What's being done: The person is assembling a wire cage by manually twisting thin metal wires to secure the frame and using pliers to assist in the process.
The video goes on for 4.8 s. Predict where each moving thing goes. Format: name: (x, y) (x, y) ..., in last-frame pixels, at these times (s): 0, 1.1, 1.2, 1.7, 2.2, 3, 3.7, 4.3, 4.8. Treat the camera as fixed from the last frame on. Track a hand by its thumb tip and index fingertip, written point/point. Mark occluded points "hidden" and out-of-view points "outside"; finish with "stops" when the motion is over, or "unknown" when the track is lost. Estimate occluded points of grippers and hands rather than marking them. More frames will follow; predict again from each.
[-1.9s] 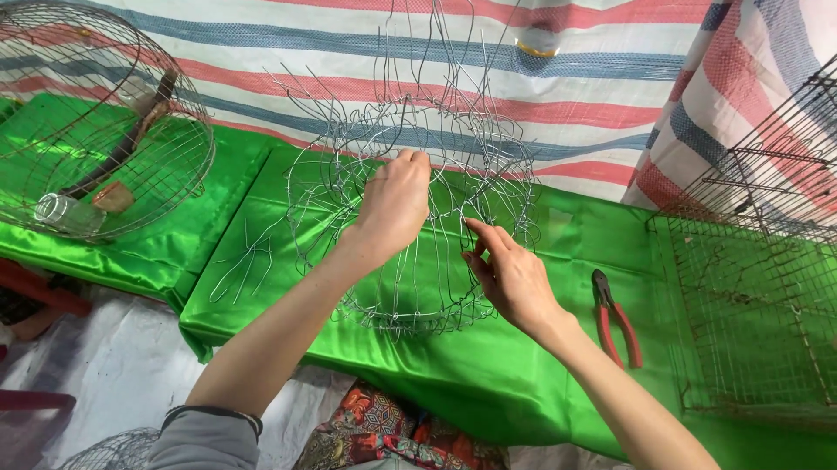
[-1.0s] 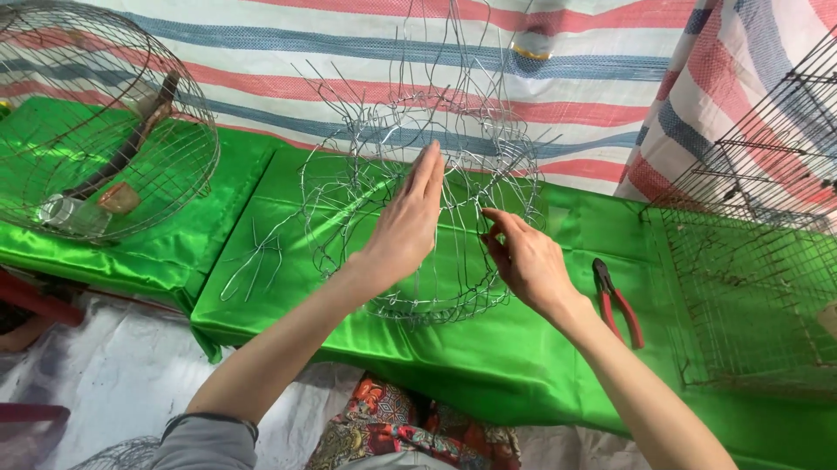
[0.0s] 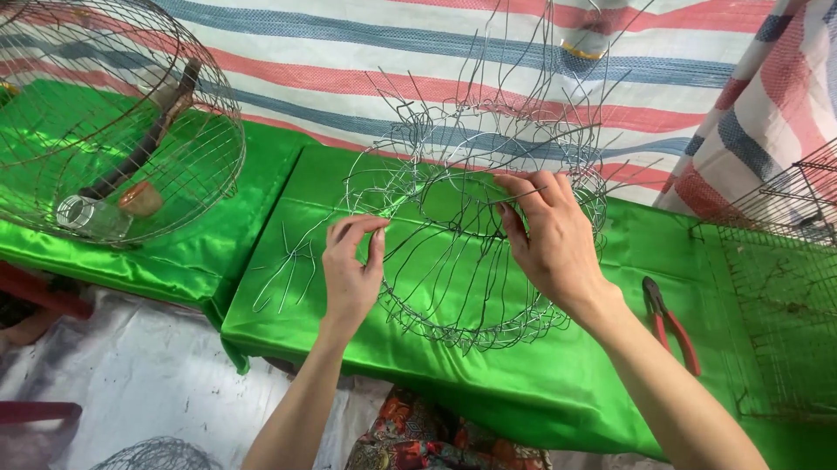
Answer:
unfinished silver wire cage frame: (476, 222) (463, 209) (463, 208) (464, 208) (463, 212) (460, 211) (464, 211) (468, 212) (480, 216)
left hand: (378, 232)/(388, 226) (406, 203)/(407, 194) (405, 200)/(404, 190) (409, 188)/(410, 186) (409, 186)/(410, 193) (411, 192)/(408, 195) (409, 194)/(406, 197) (400, 189)/(406, 186) (317, 220)/(312, 205)
right hand: (504, 205)/(500, 183) (445, 127)/(444, 151) (449, 123)/(441, 150) (450, 114)/(432, 141) (459, 107)/(446, 124) (449, 101)/(445, 150) (449, 172)/(450, 171) (456, 157)/(458, 183) (585, 242)/(553, 223)

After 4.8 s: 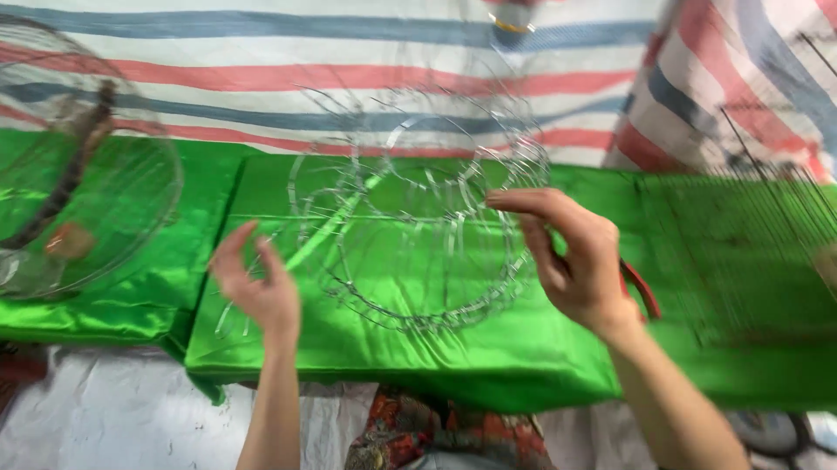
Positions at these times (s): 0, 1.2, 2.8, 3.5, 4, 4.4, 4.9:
unfinished silver wire cage frame: (418, 209) (411, 197) (402, 193) (438, 204) (425, 207) (431, 200) (433, 196)
left hand: (259, 240)/(251, 226) (301, 296)/(308, 293) (315, 162)/(323, 156) (348, 170)/(348, 159) (351, 173)/(354, 164) (346, 169)/(345, 159) (346, 163)/(346, 158)
right hand: (523, 217)/(489, 203) (532, 279)/(519, 277) (604, 126)/(609, 108) (425, 132)/(428, 122) (377, 164)/(396, 159) (370, 166)/(386, 169) (373, 140)/(387, 158)

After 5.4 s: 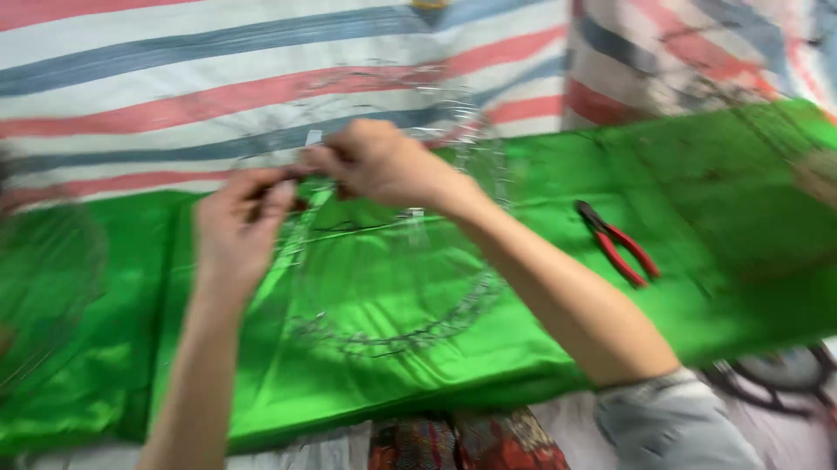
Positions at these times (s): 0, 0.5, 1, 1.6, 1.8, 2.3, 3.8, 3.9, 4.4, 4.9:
left hand: (290, 186)/(293, 177) (292, 202)/(296, 194) (300, 196)/(303, 186) (294, 205)/(298, 190) (303, 216)/(312, 209) (310, 205)/(310, 193) (321, 250)/(312, 248) (342, 262)/(346, 237) (366, 229)/(373, 217) (363, 224)/(363, 209)
right hand: (306, 160)/(336, 186) (313, 134)/(334, 176) (320, 136)/(338, 175) (320, 134)/(339, 174) (321, 143)/(337, 181) (318, 124)/(328, 145) (361, 211)/(354, 198) (358, 213)/(351, 196) (361, 222)/(341, 188) (368, 209)/(347, 192)

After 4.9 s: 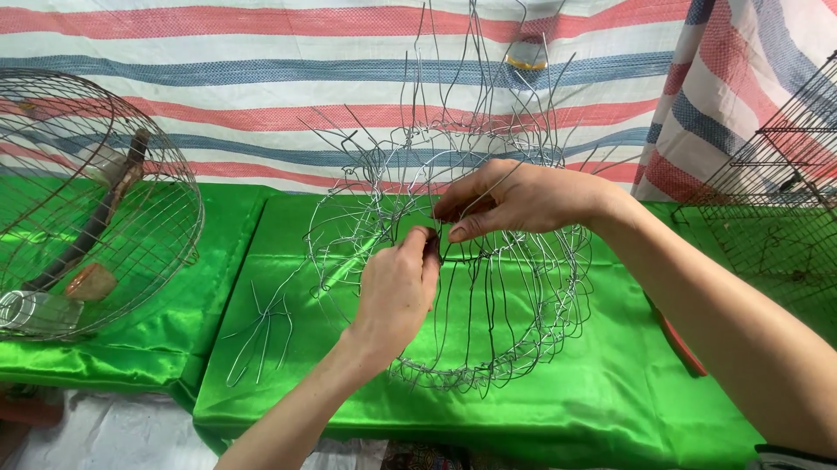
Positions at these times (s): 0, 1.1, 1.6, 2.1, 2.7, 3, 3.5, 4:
left hand: (429, 252)/(431, 239) (431, 266)/(414, 268) (434, 258)/(416, 266) (436, 257)/(413, 255) (423, 257)/(412, 252) (424, 253)/(413, 253) (428, 252)/(422, 248) (426, 250)/(435, 216)
right hand: (444, 241)/(425, 222) (443, 246)/(427, 220) (441, 242)/(430, 222) (432, 246)/(427, 226) (430, 231)/(428, 224) (439, 210)/(434, 208) (437, 205)/(447, 203) (442, 183)/(451, 190)

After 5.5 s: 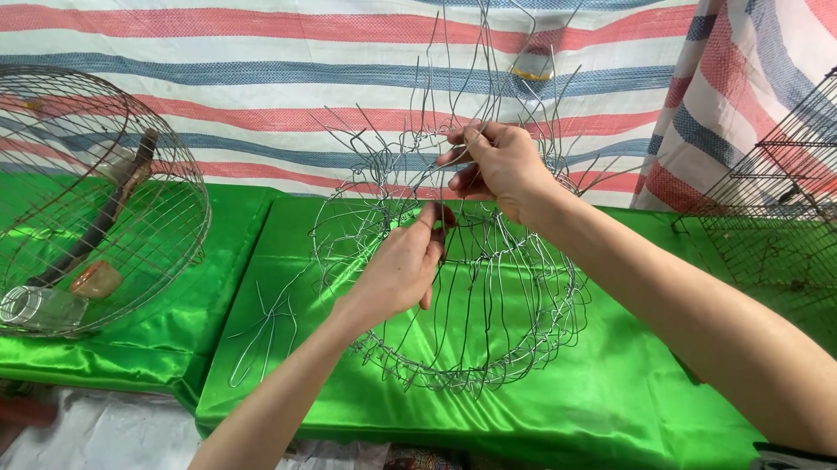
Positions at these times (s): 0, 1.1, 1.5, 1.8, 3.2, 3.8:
left hand: (429, 243)/(448, 227) (451, 222)/(455, 230) (446, 225)/(453, 228) (447, 223)/(459, 228) (466, 223)/(464, 242) (458, 226)/(466, 234)
right hand: (467, 129)/(449, 137) (491, 195)/(480, 175) (478, 180)/(473, 160) (467, 188)/(463, 176) (464, 187)/(456, 181) (459, 203)/(454, 194)

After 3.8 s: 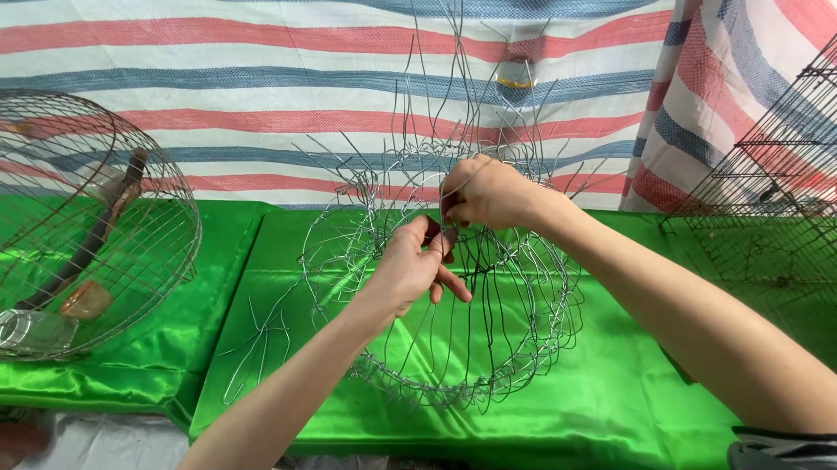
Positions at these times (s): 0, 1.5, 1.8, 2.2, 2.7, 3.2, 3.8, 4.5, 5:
left hand: (446, 236)/(455, 243) (431, 252)/(436, 236) (434, 252)/(437, 227) (431, 254)/(435, 233) (421, 278)/(431, 230) (431, 327)/(435, 329) (457, 337)/(440, 294) (427, 286)/(448, 281) (451, 264)/(459, 264)
right hand: (448, 213)/(443, 204) (450, 228)/(455, 232) (451, 231)/(447, 231) (439, 279)/(439, 249) (441, 265)/(446, 250) (434, 257)/(440, 238) (434, 254)/(438, 240) (432, 247)/(439, 244) (438, 242)/(447, 246)

